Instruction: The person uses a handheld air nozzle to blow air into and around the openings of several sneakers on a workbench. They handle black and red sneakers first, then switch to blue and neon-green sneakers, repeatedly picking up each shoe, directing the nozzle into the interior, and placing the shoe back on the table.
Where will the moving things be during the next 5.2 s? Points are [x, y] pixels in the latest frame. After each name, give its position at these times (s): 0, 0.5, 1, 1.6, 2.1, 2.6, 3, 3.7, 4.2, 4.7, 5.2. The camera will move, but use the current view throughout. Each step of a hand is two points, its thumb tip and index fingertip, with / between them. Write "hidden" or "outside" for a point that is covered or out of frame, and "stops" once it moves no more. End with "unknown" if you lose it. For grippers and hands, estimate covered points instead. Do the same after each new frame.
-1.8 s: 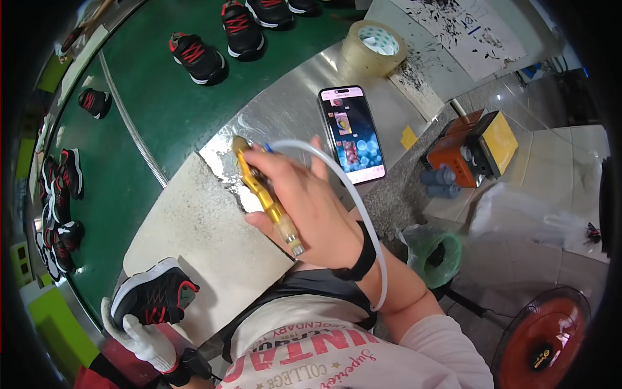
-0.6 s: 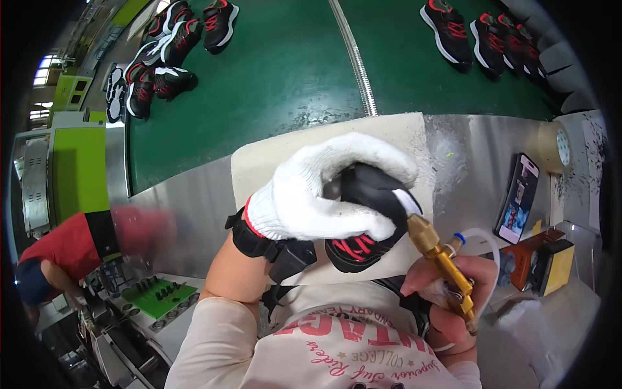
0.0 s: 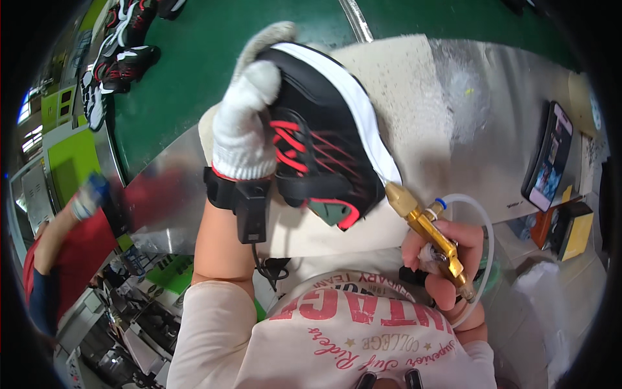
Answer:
gold nozzle gun with hose: [428, 231] [428, 228] [474, 240] [439, 226] [434, 291] [491, 274] [505, 211] [492, 141] [500, 152] [496, 145] [493, 148]
black and red sneaker: [326, 136] [310, 169] [325, 179] [336, 175] [374, 186] [465, 179] [397, 82] hidden hidden hidden hidden
left hand: [272, 82]/[290, 35] [233, 194]/[261, 168] [257, 206]/[262, 166] [269, 233]/[317, 226] [347, 243]/[378, 225] [481, 181]/[507, 184] [430, 132]/[454, 150] outside unknown
right hand: [441, 327]/[439, 219] [464, 266]/[424, 208] [477, 273]/[476, 204] [439, 281]/[441, 209] [417, 326]/[440, 278] [468, 315]/[496, 265] [488, 251]/[511, 202] [501, 170]/[493, 138] [504, 179]/[493, 163] [502, 167]/[491, 135] [495, 171]/[488, 140]

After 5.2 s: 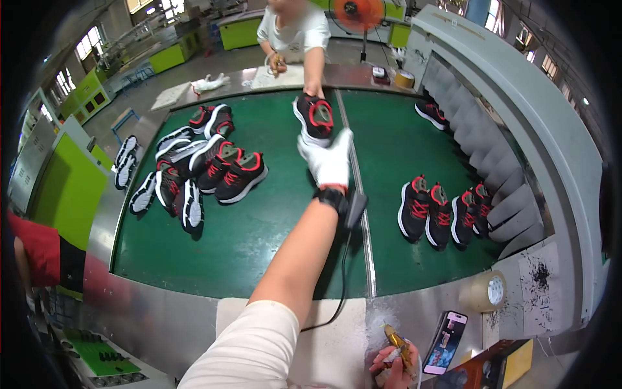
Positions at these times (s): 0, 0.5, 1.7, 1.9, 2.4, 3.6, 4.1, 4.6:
gold nozzle gun with hose: [399, 346] [399, 345] [417, 328] [416, 327] [407, 337] [418, 325] [413, 336] [404, 345]
black and red sneaker: [314, 119] [267, 160] outside outside [207, 386] [109, 323] [111, 325] [113, 328]
left hand: [349, 135]/[305, 130] [266, 164]/[250, 153] outside outside [227, 379]/[213, 362] [113, 328]/[103, 328] [124, 312]/[102, 300] [253, 181]/[259, 188]
right hand: [398, 357]/[398, 342] [398, 351]/[398, 338] [415, 331]/[414, 321] [410, 331]/[408, 322] [414, 338]/[405, 344] [414, 330]/[411, 323] [410, 340]/[412, 328] [400, 352]/[405, 337]

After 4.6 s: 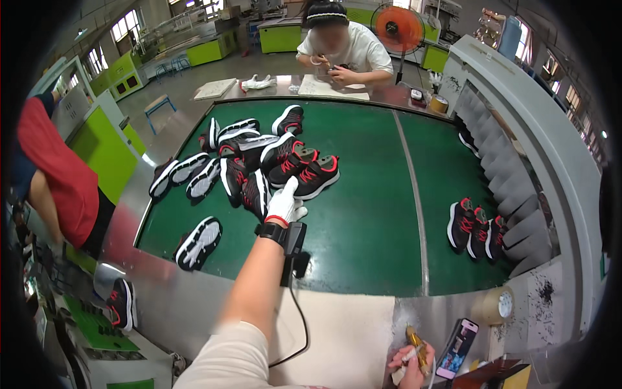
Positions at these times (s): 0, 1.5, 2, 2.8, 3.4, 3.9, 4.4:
gold nozzle gun with hose: [418, 348] [391, 371] [389, 357] [374, 373] outside outside outside
black and red sneaker: [317, 177] [358, 342] [357, 327] [312, 338] [335, 359] [361, 351] [356, 327]
left hand: [293, 179]/[297, 187] [366, 348]/[380, 317] [361, 316]/[370, 293] [275, 309]/[283, 299] [310, 386]/[330, 385] [389, 375]/[404, 364] [383, 348]/[395, 357]
right hand: [414, 355]/[419, 341] outside/[400, 368] outside/[397, 354] outside/[371, 370] outside outside outside

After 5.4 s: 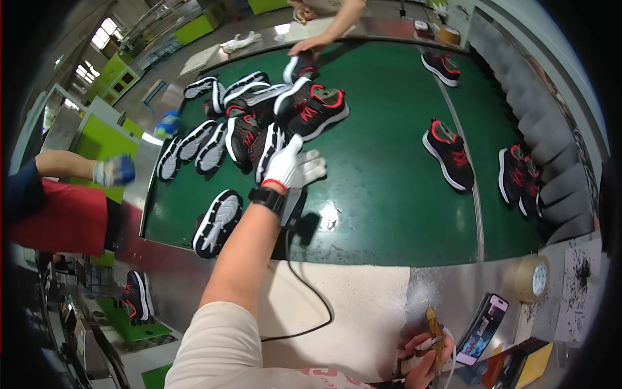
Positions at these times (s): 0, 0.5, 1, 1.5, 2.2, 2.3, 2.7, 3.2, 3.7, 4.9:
gold nozzle gun with hose: [435, 336] [435, 329] [442, 331] [448, 328] [443, 324] [444, 322] [443, 325] [435, 339] [420, 368] [398, 363]
black and red sneaker: [319, 113] [319, 113] [340, 114] [362, 144] [296, 363] [296, 361] [302, 374] [343, 369] [392, 343] [366, 343]
left hand: [298, 136]/[309, 148] [256, 134]/[267, 141] [302, 119]/[308, 127] [335, 149]/[332, 159] [290, 314]/[282, 287] [292, 313]/[283, 281] [312, 326]/[301, 302] [352, 341]/[345, 305] [392, 354]/[410, 316] [300, 331]/[312, 323]
right hand: [433, 350]/[429, 340] [425, 337]/[435, 319] [434, 342]/[444, 324] [448, 341]/[449, 324] [438, 329]/[448, 312] [438, 329]/[447, 312] [438, 328]/[447, 311] [427, 346]/[441, 323] outside/[429, 366] [412, 384]/[398, 356]

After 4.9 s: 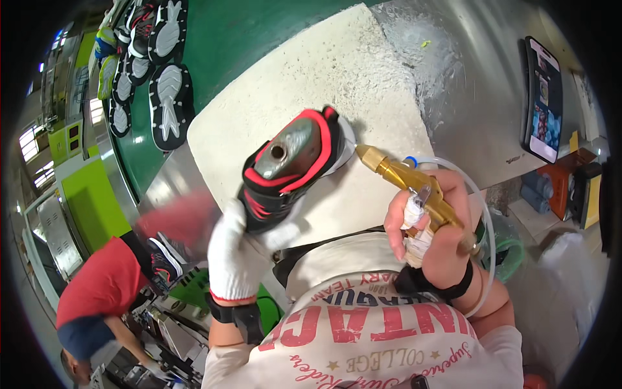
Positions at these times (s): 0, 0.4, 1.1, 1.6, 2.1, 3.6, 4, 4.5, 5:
gold nozzle gun with hose: [413, 190] [386, 252] [479, 241] [491, 147] [467, 105] [463, 209] [412, 247] [392, 207] [410, 194]
black and red sneaker: [294, 167] [290, 197] [359, 113] [209, 77] hidden hidden hidden hidden hidden
black and red sneaker: [170, 106] [170, 106] [170, 106] [170, 106] [170, 106] [264, 176] [263, 191] [268, 137] [266, 170]
left hand: [229, 198]/[264, 178] [281, 230]/[339, 216] [436, 132]/[475, 122] [273, 128]/[317, 115] outside [249, 165]/[199, 105] [294, 215]/[276, 103] [224, 99]/[238, 51] [176, 157]/[208, 129]
right hand: [453, 235]/[414, 177] [373, 316]/[379, 237] [439, 325]/[494, 234] [507, 207]/[495, 137] [494, 144]/[477, 102] [449, 255]/[464, 169] [426, 367]/[421, 231] [412, 308]/[394, 186] [418, 234]/[401, 175]

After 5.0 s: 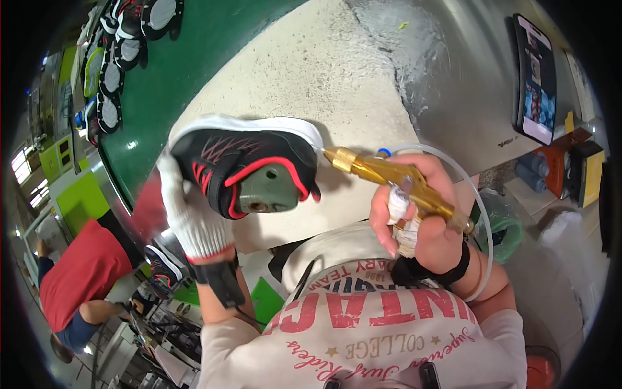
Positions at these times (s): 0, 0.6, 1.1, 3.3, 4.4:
gold nozzle gun with hose: [398, 182] [369, 251] [480, 255] [414, 264] [388, 181]
black and red sneaker: [251, 167] [275, 203] [329, 142] hidden hidden
black and red sneaker: [161, 16] [161, 16] [161, 16] [214, 235] [249, 144]
left hand: [161, 162]/[190, 131] [260, 243]/[312, 212] [410, 191]/[455, 162] [278, 232]/[227, 118] [148, 125]/[180, 88]
right hand: [409, 223]/[389, 163] [360, 294]/[358, 232] [492, 319]/[488, 223] [425, 348]/[429, 223] [448, 248]/[396, 174]

